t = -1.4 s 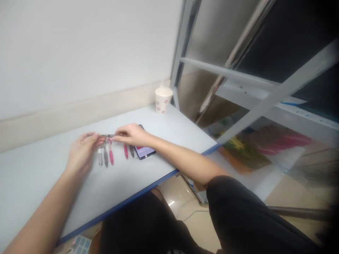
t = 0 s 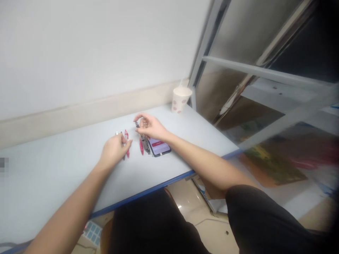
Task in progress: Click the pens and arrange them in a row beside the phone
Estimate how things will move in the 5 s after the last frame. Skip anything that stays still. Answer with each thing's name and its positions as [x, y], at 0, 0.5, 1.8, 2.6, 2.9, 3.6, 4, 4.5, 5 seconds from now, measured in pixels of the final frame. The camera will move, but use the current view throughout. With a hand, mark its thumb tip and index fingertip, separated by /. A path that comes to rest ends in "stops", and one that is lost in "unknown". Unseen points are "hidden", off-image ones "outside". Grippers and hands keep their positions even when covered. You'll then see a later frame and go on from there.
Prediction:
right hand: [137, 132]/[135, 123] [137, 131]/[136, 125] [134, 124]/[139, 121] [135, 123]/[139, 119] [135, 123]/[139, 121] [135, 120]/[139, 119] [136, 117]/[139, 115] [135, 120]/[137, 117] [129, 123]/[132, 123]

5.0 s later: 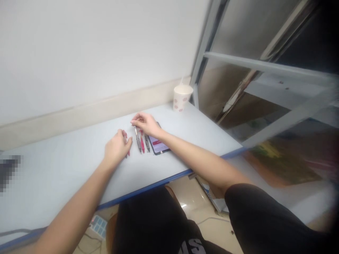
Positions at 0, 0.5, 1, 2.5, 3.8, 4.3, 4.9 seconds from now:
red click pen: [126, 143] [125, 142] [117, 128] [133, 132] [133, 133] [128, 130] [131, 129]
left hand: [130, 138]/[125, 137] [127, 141]/[125, 144] [119, 126]/[118, 132] [126, 132]/[127, 140] [128, 132]/[129, 143] [122, 133]/[125, 137] [129, 137]/[129, 139]
right hand: [129, 123]/[132, 122] [126, 139]/[129, 134] [122, 146]/[132, 143] [134, 133]/[137, 132] [139, 130]/[138, 131] [132, 126]/[136, 127] [136, 119]/[138, 113]

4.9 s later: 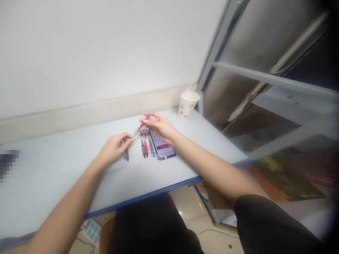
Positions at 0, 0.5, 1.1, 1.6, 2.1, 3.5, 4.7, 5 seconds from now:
red click pen: [137, 132] [141, 128] [140, 128] [136, 132] [133, 131] [128, 133] [132, 145] [129, 145]
left hand: [134, 139]/[133, 142] [133, 139]/[133, 138] [134, 138]/[135, 138] [134, 134]/[134, 136] [129, 130]/[124, 132] [127, 129]/[124, 132] [132, 130]/[123, 129] [131, 129]/[121, 128]
right hand: [143, 122]/[145, 116] [147, 114]/[152, 114] [146, 116]/[150, 117] [142, 126]/[150, 130] [141, 129]/[142, 130] [137, 134]/[141, 140] [142, 123]/[143, 126] [149, 115]/[149, 116]

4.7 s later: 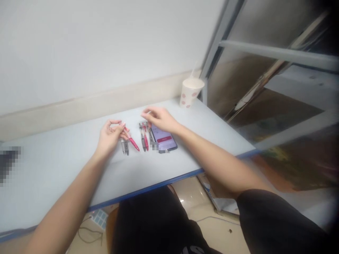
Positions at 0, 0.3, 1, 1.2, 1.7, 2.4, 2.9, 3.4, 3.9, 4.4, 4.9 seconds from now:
red click pen: [130, 138] [127, 139] [128, 140] [134, 142] [138, 143] [143, 135] [144, 125] [151, 116] [150, 126] [147, 124] [150, 126]
left hand: [129, 123]/[120, 122] [127, 122]/[118, 121] [128, 121]/[121, 121] [131, 122]/[124, 123] [138, 124]/[131, 123] [130, 120]/[128, 122] [128, 126]/[129, 133] [127, 128]/[126, 132] [122, 128]/[120, 131] [132, 137]/[123, 140] [128, 141]/[125, 145]
right hand: [139, 115]/[141, 118] [147, 105]/[147, 107] [140, 117]/[140, 117] [134, 131]/[132, 125] [130, 139]/[134, 126] [136, 129]/[136, 119] [138, 113]/[140, 107] [146, 103]/[153, 99] [143, 113]/[147, 107] stops

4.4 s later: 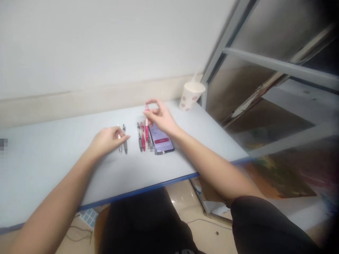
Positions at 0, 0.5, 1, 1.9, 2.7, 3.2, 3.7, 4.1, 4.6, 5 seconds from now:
red click pen: [147, 124] [149, 127] [145, 128] [129, 128] [132, 135] [135, 139] stops
gray click pen: [125, 139] [124, 138] [124, 133] [89, 127] [100, 126] [103, 130] [103, 130] [95, 128] [110, 133] [110, 132]
left hand: [129, 136]/[120, 139] [126, 140]/[122, 144] [126, 134]/[122, 139] [113, 117]/[110, 116] [119, 122]/[109, 112] [123, 127]/[110, 112] [114, 120]/[108, 112] [114, 115]/[106, 115] [127, 127]/[124, 137] [127, 127]/[123, 139]
right hand: [143, 112]/[147, 107] [143, 113]/[147, 109] [140, 113]/[146, 108] [124, 119]/[130, 112] [126, 123]/[131, 117] [132, 134]/[133, 129] [135, 132]/[133, 127] [119, 129]/[133, 135] [131, 124]/[147, 134] [135, 128]/[139, 130]

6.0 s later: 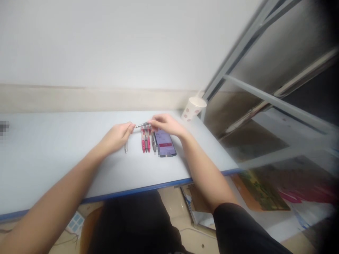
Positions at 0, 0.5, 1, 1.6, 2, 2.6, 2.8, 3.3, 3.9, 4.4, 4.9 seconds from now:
gray click pen: [139, 126] [142, 122] [145, 116] [144, 117] [144, 117] [144, 117] [144, 119] [144, 119] [144, 119] [142, 119] [142, 128]
left hand: [135, 125]/[129, 135] [138, 121]/[129, 136] [138, 127]/[137, 127] [136, 127]/[135, 127] [136, 127]/[136, 127] [136, 127]/[136, 127] [136, 127]/[136, 128] [136, 128]/[136, 129] [136, 128]/[136, 129] [136, 128]/[137, 129] [140, 132]/[139, 134]
right hand: [146, 121]/[152, 127] [150, 115]/[149, 117] [156, 103]/[159, 108] [157, 104]/[160, 107] [158, 104]/[161, 107] [156, 106]/[159, 109] [154, 107]/[156, 109] [157, 104]/[159, 106] [157, 105]/[159, 107] [150, 111]/[153, 112] [148, 125]/[148, 125]

